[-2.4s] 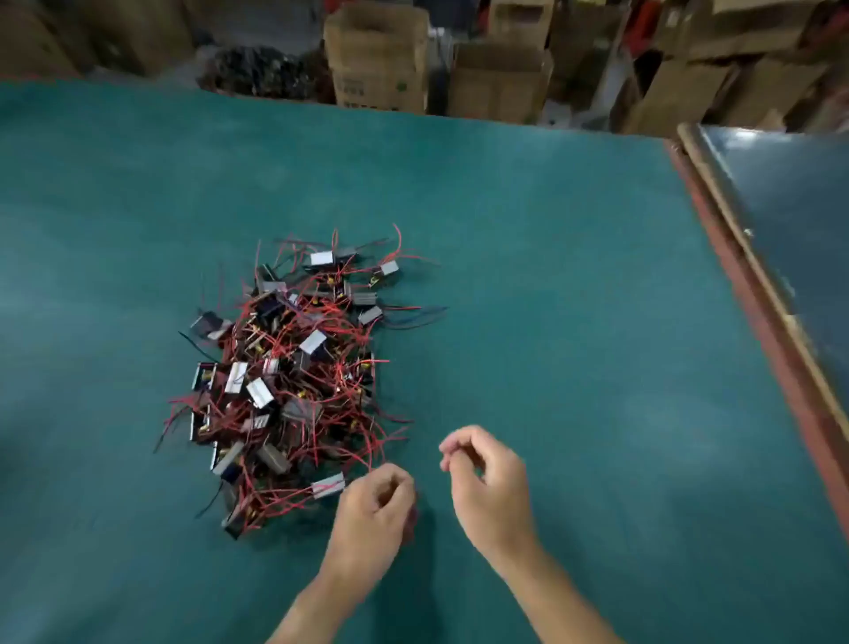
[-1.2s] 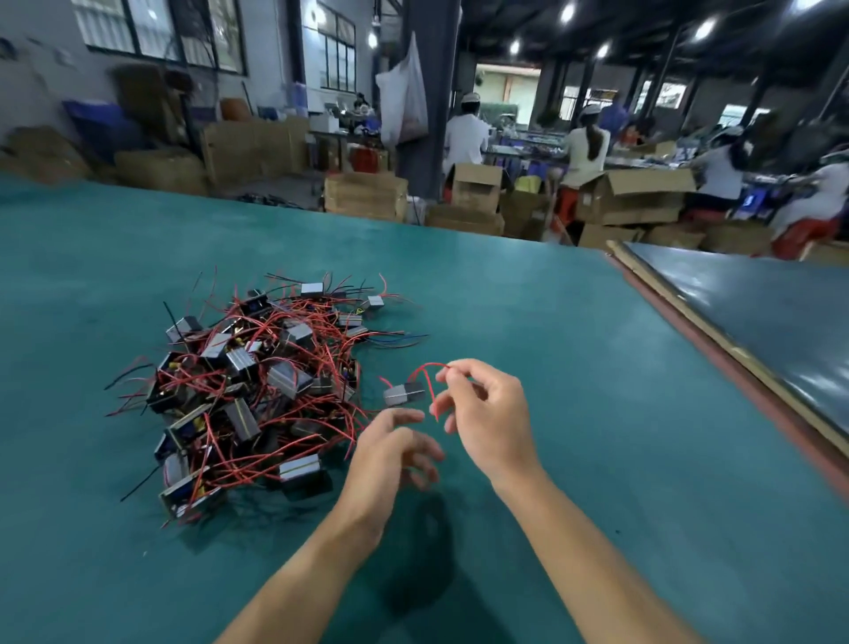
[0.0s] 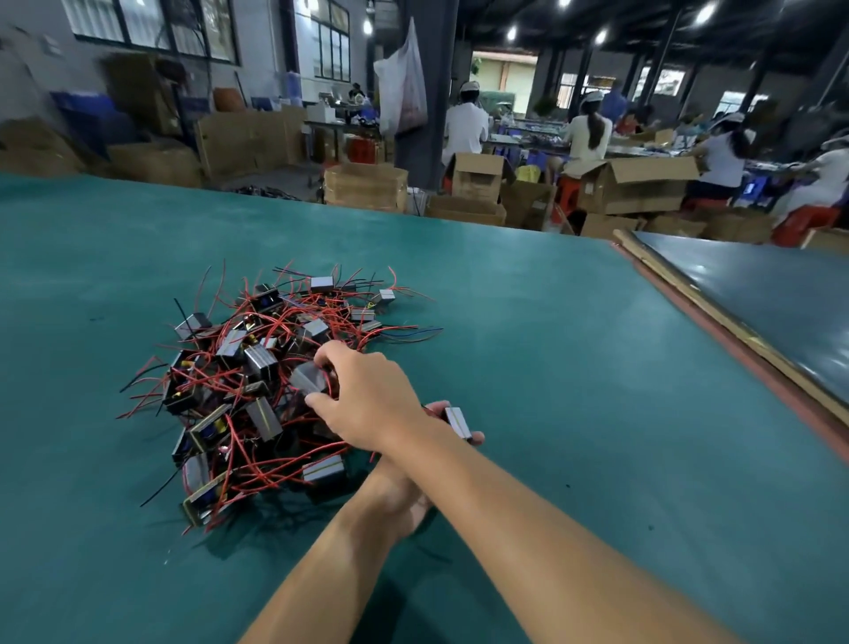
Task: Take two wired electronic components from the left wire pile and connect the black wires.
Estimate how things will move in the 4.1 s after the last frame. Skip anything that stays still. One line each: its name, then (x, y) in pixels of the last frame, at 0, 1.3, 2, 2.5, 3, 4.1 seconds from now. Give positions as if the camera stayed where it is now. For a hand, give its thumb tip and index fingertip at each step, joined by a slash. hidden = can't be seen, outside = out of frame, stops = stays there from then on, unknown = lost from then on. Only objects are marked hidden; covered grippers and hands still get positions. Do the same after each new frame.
small black and silver module with red and black wires: (456, 424) (468, 498) (466, 506) (462, 503) (475, 500) (490, 519)
small black and silver module with red and black wires: (309, 380) (540, 450) (533, 462) (545, 470) (538, 500) (534, 494)
left hand: (456, 424)/(466, 419) (481, 457)/(486, 459) (476, 451)/(491, 462) (485, 453)/(490, 456) (489, 444)/(483, 450) (502, 461)/(485, 438)
right hand: (307, 388)/(315, 358) (552, 453)/(540, 439) (523, 439)/(513, 442) (512, 445)/(499, 438) (512, 450)/(500, 447) (500, 452)/(504, 462)

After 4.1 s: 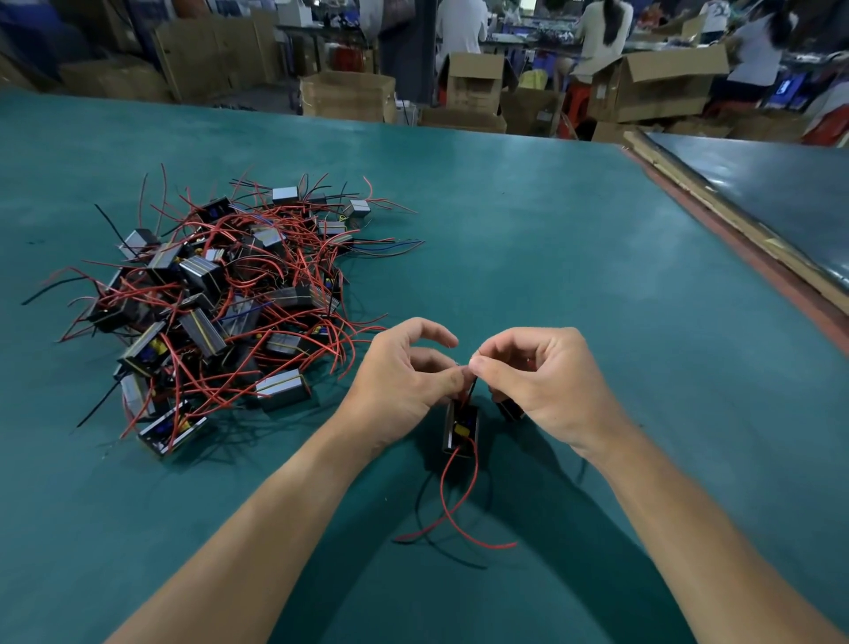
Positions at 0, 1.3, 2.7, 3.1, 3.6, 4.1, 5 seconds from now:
small black and silver module with red and black wires: (460, 429) (449, 410) (450, 424) (465, 414) (453, 411) (445, 426) (442, 436)
small black and silver module with red and black wires: (508, 402) (513, 407) (488, 397) (496, 389) (487, 398) (480, 397) (490, 410)
left hand: (474, 370)/(456, 347) (464, 356)/(468, 358) (481, 369)/(468, 360) (457, 339)/(481, 373) (474, 367)/(477, 355) (482, 378)/(491, 370) (491, 380)/(484, 388)
right hand: (470, 360)/(473, 369) (478, 345)/(479, 362) (477, 349)/(469, 352) (484, 337)/(481, 341) (481, 341)/(477, 349) (480, 361)/(478, 351) (475, 364)/(472, 367)

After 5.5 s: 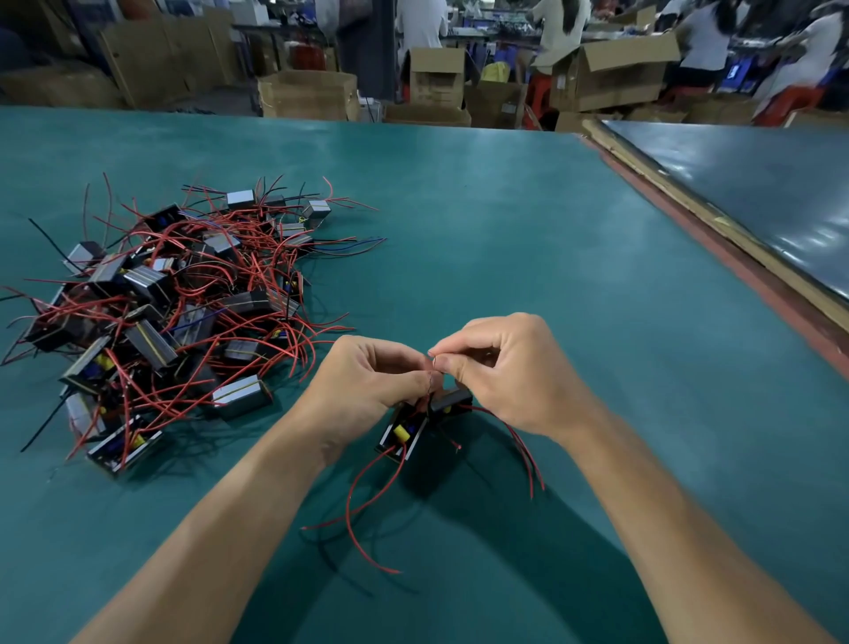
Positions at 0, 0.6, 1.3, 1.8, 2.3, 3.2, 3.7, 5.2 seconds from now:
small black and silver module with red and black wires: (402, 434) (388, 425) (386, 426) (386, 420) (394, 421) (387, 421) (383, 421) (379, 424)
small black and silver module with red and black wires: (451, 401) (446, 406) (446, 406) (446, 407) (447, 406) (445, 411) (436, 426) (427, 431)
left hand: (438, 380)/(438, 382) (429, 375)/(432, 384) (428, 369)/(429, 382) (426, 364)/(432, 374) (435, 370)/(436, 380) (430, 364)/(433, 379) (427, 372)/(431, 382) (426, 374)/(426, 388)
right hand: (438, 357)/(429, 360) (433, 359)/(424, 361) (440, 361)/(439, 369) (440, 370)/(426, 360) (441, 348)/(443, 341) (436, 358)/(437, 362) (442, 363)/(438, 366) (437, 365)/(432, 368)

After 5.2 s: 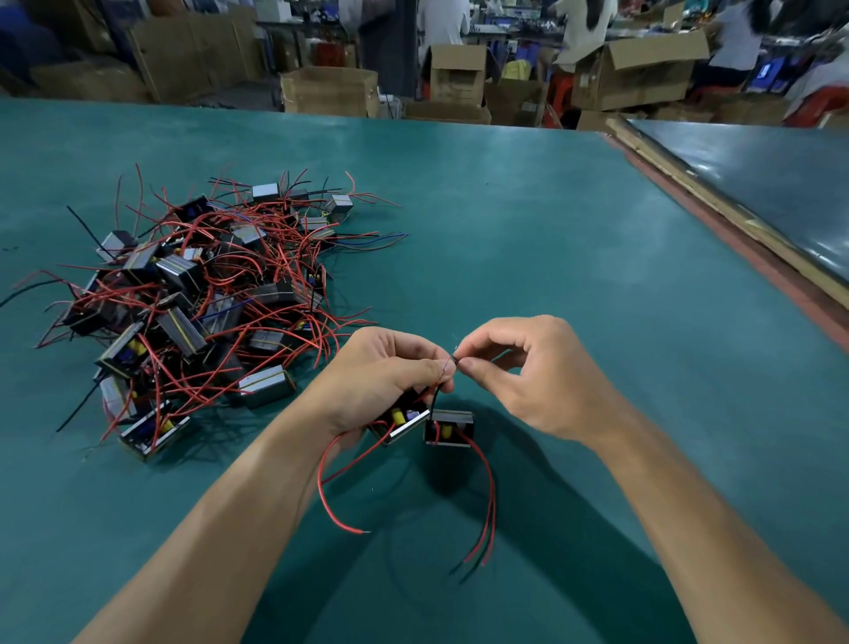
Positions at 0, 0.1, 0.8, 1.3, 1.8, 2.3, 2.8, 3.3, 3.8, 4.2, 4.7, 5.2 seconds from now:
small black and silver module with red and black wires: (402, 418) (401, 418) (401, 407) (401, 399) (402, 399) (423, 408) (421, 401) (420, 392) (419, 392) (421, 393) (418, 391) (430, 395)
small black and silver module with red and black wires: (450, 428) (448, 427) (448, 429) (446, 414) (447, 409) (482, 401) (479, 365) (475, 372) (474, 372) (475, 372) (479, 376) (488, 386)
left hand: (450, 370)/(451, 385) (450, 371)/(448, 387) (463, 372)/(464, 384) (419, 340)/(423, 344) (424, 341)/(407, 331) (437, 354)/(439, 348) (432, 347)/(436, 351) (422, 339)/(426, 339) (421, 339)/(427, 344) (431, 347)/(431, 341) (391, 343)/(391, 296) (437, 360)/(441, 362)
right hand: (461, 361)/(457, 365) (459, 366)/(457, 368) (465, 381)/(478, 392) (458, 366)/(465, 379) (448, 366)/(436, 380) (471, 337)/(462, 325) (492, 316)/(486, 320) (498, 322)/(485, 324) (521, 378)/(531, 377) (524, 393)/(525, 377) (532, 341)/(534, 350) (515, 353)/(520, 392)

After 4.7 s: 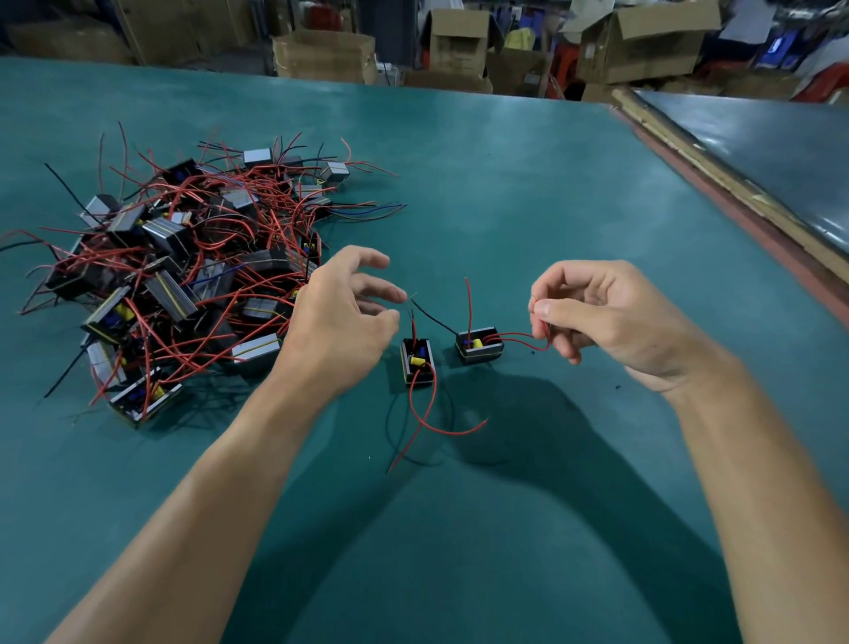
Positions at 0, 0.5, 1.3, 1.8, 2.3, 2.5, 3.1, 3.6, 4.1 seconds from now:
small black and silver module with red and black wires: (417, 361) (428, 365) (429, 373) (430, 371) (436, 372) (440, 374) (435, 383) (427, 401) (418, 406)
small black and silver module with red and black wires: (479, 345) (488, 355) (491, 358) (493, 363) (495, 370) (493, 370) (491, 373) stops
left hand: (389, 312)/(389, 263) (435, 330)/(440, 332) (435, 332)/(446, 338) (427, 325)/(445, 337) (449, 322)/(464, 326) (451, 319)/(466, 327) (455, 316)/(466, 320) (455, 307)/(464, 328) (454, 316)/(458, 338)
right hand: (534, 309)/(537, 318) (517, 321)/(522, 361) (480, 313)/(476, 319) (492, 304)/(485, 297) (470, 321)/(463, 322) (462, 319)/(463, 309) (462, 318)/(460, 304) (459, 319)/(451, 300) (456, 330)/(451, 324)

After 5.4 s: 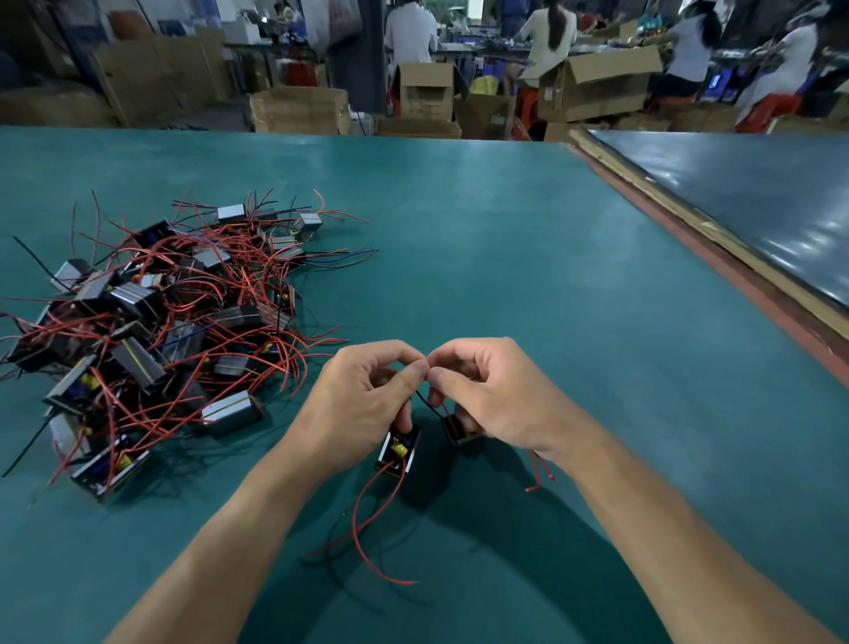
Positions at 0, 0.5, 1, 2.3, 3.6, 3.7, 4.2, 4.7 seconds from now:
small black and silver module with red and black wires: (463, 428) (464, 429) (466, 426) (466, 445) (463, 448) stops
left hand: (422, 362)/(430, 386) (425, 364)/(433, 385) (419, 359)/(428, 382) (428, 365)/(430, 399) (414, 379)/(441, 392) (413, 395)/(437, 396) (435, 391)/(438, 393) (434, 390)/(426, 401)

